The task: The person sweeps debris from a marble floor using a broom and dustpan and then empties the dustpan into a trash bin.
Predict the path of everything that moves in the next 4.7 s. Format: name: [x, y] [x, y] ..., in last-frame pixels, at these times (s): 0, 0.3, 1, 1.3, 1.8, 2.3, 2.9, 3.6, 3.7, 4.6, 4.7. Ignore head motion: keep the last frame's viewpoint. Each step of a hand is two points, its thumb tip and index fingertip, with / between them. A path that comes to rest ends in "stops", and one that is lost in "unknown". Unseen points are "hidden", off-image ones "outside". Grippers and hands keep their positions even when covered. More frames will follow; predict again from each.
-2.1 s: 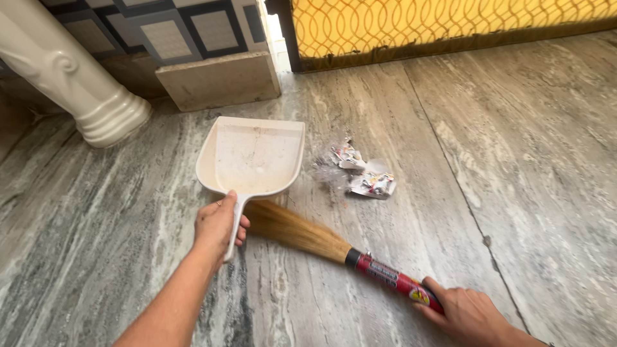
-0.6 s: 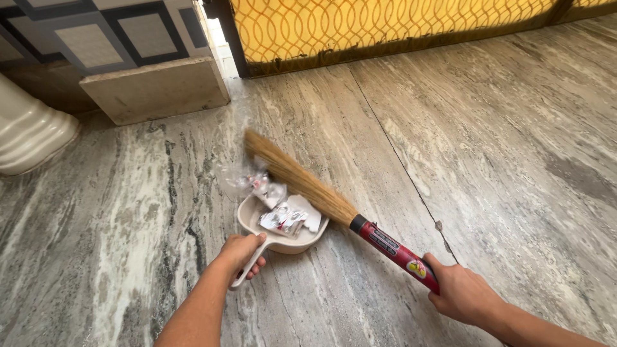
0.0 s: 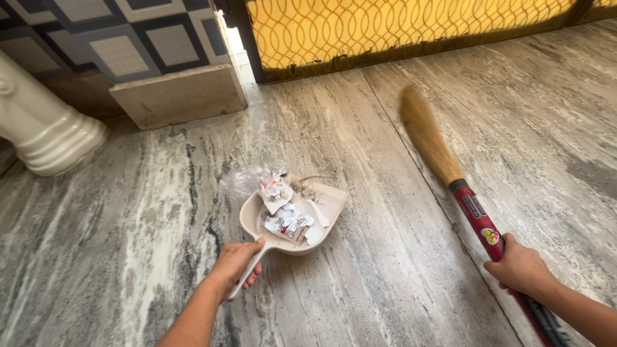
white plastic dustpan: [292, 220] [281, 168] [238, 124] [222, 139] [248, 138] [255, 139] [256, 140] [197, 128] [172, 134] outside outside
grass broom with red and black handle: [459, 186] [409, 178] [346, 181] [251, 249] [354, 196] [340, 237] [356, 170] [372, 188] [372, 188] hidden hidden
crumpled foil wrapper with white flap: [275, 191] [261, 142] [205, 111] [191, 129] [221, 119] [227, 123] [221, 137] [155, 138] [136, 144] outside outside
printed silver foil wrapper: [288, 224] [278, 175] [238, 142] [225, 155] [251, 152] [256, 155] [258, 156] [212, 138] [195, 143] outside outside
white paper scrap: [317, 214] [309, 161] [259, 114] [244, 130] [272, 129] [278, 132] [277, 132] [216, 112] [196, 117] outside outside
clear plastic film: [248, 181] [249, 184] [253, 197] [253, 197] [329, 121] [356, 105] [356, 105] [356, 105] [356, 105] hidden hidden
left hand: [261, 240]/[259, 259] [242, 194]/[248, 212] [214, 166]/[226, 182] [209, 174]/[219, 192] [232, 169]/[238, 189] [239, 171]/[245, 193] [247, 174]/[266, 187] [152, 165]/[171, 187] [118, 171]/[107, 166] unknown
right hand: [487, 264]/[500, 249] [451, 251]/[453, 224] [391, 253]/[399, 227] [308, 278]/[317, 263] [385, 249]/[396, 252] [397, 281]/[406, 267] [338, 172]/[354, 170] [227, 133]/[242, 113] [203, 136]/[223, 115] outside outside

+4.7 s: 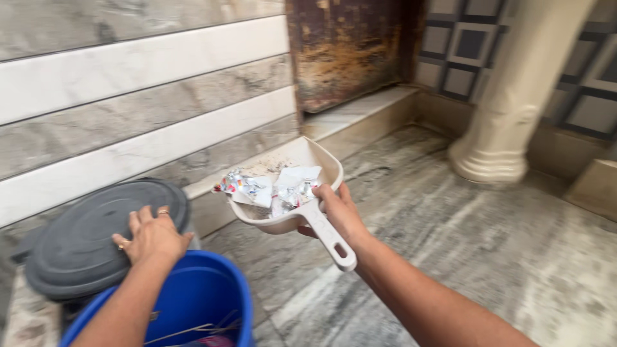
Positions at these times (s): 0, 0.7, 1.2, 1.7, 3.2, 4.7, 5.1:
white plastic dustpan: [286, 191] [223, 166] [103, 208] [119, 157] [446, 149] outside outside
gray trash bin lid: [106, 237] [33, 192] outside outside [191, 217] hidden hidden
crumpled foil wrapper with white flap: [246, 188] [187, 179] hidden hidden hidden hidden hidden
printed silver foil wrapper: [295, 196] [228, 171] hidden hidden hidden hidden hidden
white paper scrap: [300, 175] [228, 151] hidden hidden hidden hidden hidden
left hand: [191, 237]/[164, 211] [107, 176]/[59, 150] [40, 156]/outside [44, 148]/outside [444, 167]/[455, 186] outside outside
right hand: [316, 190]/[324, 177] [240, 156]/[254, 143] [91, 223]/[94, 175] [120, 169]/[128, 120] [461, 170]/[492, 184] outside outside

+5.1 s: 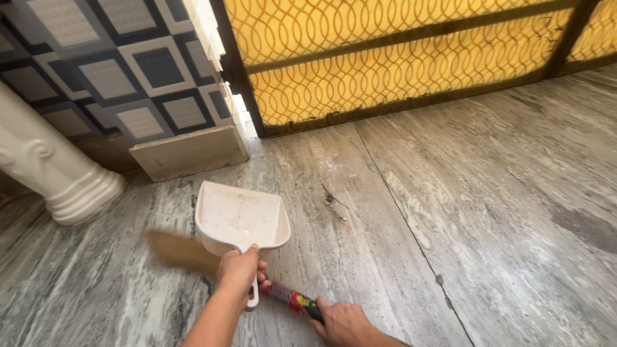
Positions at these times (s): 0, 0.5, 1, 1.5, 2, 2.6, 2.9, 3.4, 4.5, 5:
white plastic dustpan: [242, 220] [251, 221] [241, 207] [234, 221] [231, 222] [230, 235] [267, 221] [301, 209] [382, 194] [464, 236]
grass broom with red and black handle: [260, 284] [386, 226] [269, 290] [422, 253] [240, 343] [204, 202] [360, 234] [390, 294] [484, 246] outside
clear plastic film: [334, 167] [391, 156] [426, 149] stops
left hand: [255, 248]/[256, 257] [261, 250]/[264, 262] [251, 240]/[256, 253] [244, 249]/[249, 257] [242, 250]/[249, 255] [243, 260]/[249, 267] [273, 248]/[280, 254] [291, 227]/[304, 246] [370, 204]/[378, 225] [440, 241]/[442, 267]
right hand: [316, 327]/[324, 308] [398, 280]/[418, 285] [332, 343]/[346, 330] [457, 328]/[479, 333] outside/[272, 328] [277, 297]/[289, 287] [382, 305]/[403, 294] outside [545, 329]/[564, 333] outside

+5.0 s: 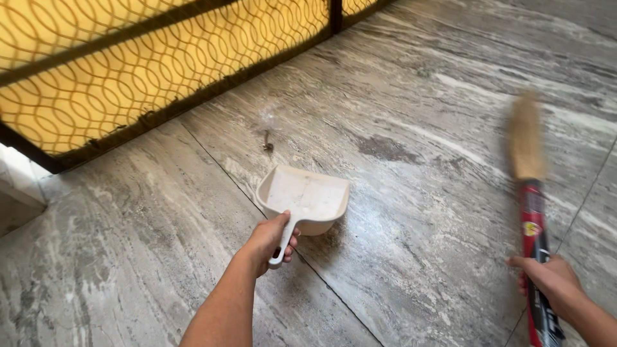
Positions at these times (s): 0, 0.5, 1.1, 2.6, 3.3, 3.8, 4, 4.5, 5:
white plastic dustpan: [304, 198] [295, 187] [308, 161] [315, 145] [376, 132] [367, 137] [355, 140] [307, 152] [259, 175]
grass broom with red and black handle: [529, 186] [371, 178] [551, 169] [549, 192] [430, 119] [540, 121] [438, 84] [336, 117] [395, 98]
left hand: [287, 212]/[296, 233] [280, 205]/[287, 221] [295, 182]/[301, 197] [307, 169]/[313, 181] [364, 153]/[371, 166] [358, 156]/[364, 169] [346, 158]/[353, 173] [294, 174]/[304, 188] [235, 193]/[243, 208]
right hand: [509, 258]/[521, 266] [407, 257]/[417, 231] [538, 239]/[542, 252] [517, 216]/[529, 221] [491, 195]/[497, 182] [513, 154]/[530, 151] [453, 141]/[468, 129] [412, 154]/[401, 136] [422, 149]/[426, 141]

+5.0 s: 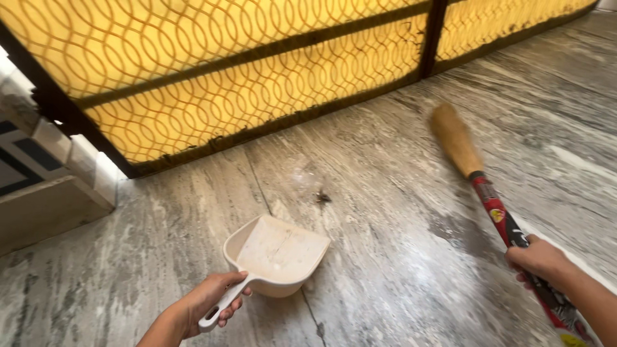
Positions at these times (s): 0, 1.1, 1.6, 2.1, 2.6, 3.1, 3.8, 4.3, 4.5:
white plastic dustpan: [276, 254] [274, 250] [278, 275] [298, 266] [287, 232] [279, 179] [292, 159] [301, 161] [277, 173]
grass broom with red and black handle: [477, 177] [378, 222] [443, 197] [370, 258] [436, 206] [270, 321] [393, 252] [438, 251] [382, 232]
clear plastic film: [306, 180] [243, 227] [258, 251] [287, 239] [262, 215] [246, 165] [255, 144] [260, 142] [238, 159]
thin twig: [321, 193] [308, 227] [319, 252] [326, 266] [325, 223] [311, 168] [325, 148] [333, 151] [309, 156]
dark dust clump: [324, 199] [324, 199] [324, 199] [324, 199] [324, 200] [293, 157] [304, 138] [313, 139] [291, 153]
left hand: [243, 273]/[247, 294] [251, 267]/[253, 288] [243, 294]/[239, 316] [273, 279]/[271, 301] [257, 270]/[262, 294] [256, 217]/[270, 238] [272, 195]/[283, 215] [278, 195]/[287, 217] [263, 208]/[275, 228]
right hand: [504, 256]/[514, 245] [489, 270]/[480, 238] [486, 275]/[499, 256] [472, 328]/[460, 295] [486, 308]/[499, 296] outside [453, 343]/[467, 339] [491, 335]/[508, 325] [432, 311]/[449, 302]

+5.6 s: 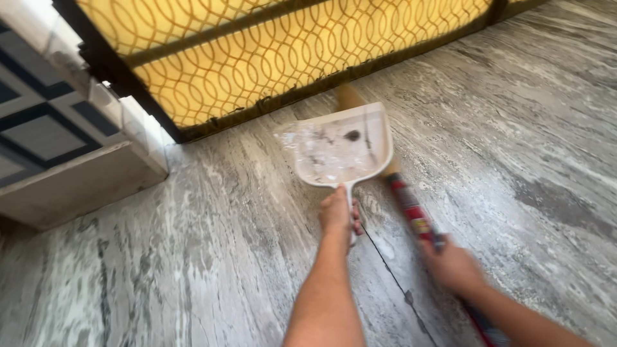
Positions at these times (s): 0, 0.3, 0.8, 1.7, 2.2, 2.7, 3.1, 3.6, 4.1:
white plastic dustpan: [343, 147] [388, 136] [389, 144] [428, 154] [444, 151] [473, 120] [436, 135] [414, 156] [450, 158]
grass broom with red and black handle: [393, 179] [479, 193] [399, 201] [429, 217] [579, 192] [418, 232] [500, 160] [473, 139] [582, 157]
clear plastic film: [307, 143] [350, 129] [354, 125] [393, 129] [408, 121] [437, 85] [405, 112] [386, 132] [420, 134]
thin twig: [367, 137] [414, 128] [419, 140] [460, 149] [479, 150] [513, 122] [480, 128] [457, 148] [495, 153]
dark dust clump: [353, 135] [400, 128] [405, 133] [446, 142] [463, 142] [495, 111] [457, 129] [439, 146] [472, 154]
left hand: [340, 186]/[353, 201] [380, 173]/[391, 191] [380, 177]/[389, 197] [411, 182]/[416, 204] [426, 181]/[429, 203] [437, 162]/[445, 184] [406, 168]/[415, 194] [389, 190]/[398, 219] [421, 192]/[428, 221]
right hand: [423, 244]/[442, 242] [469, 260]/[484, 283] [404, 237]/[426, 241] [483, 304]/[504, 306] [609, 284]/outside [496, 304]/[510, 285] [496, 220]/[511, 233] [454, 184]/[461, 199] [549, 215]/[548, 233]

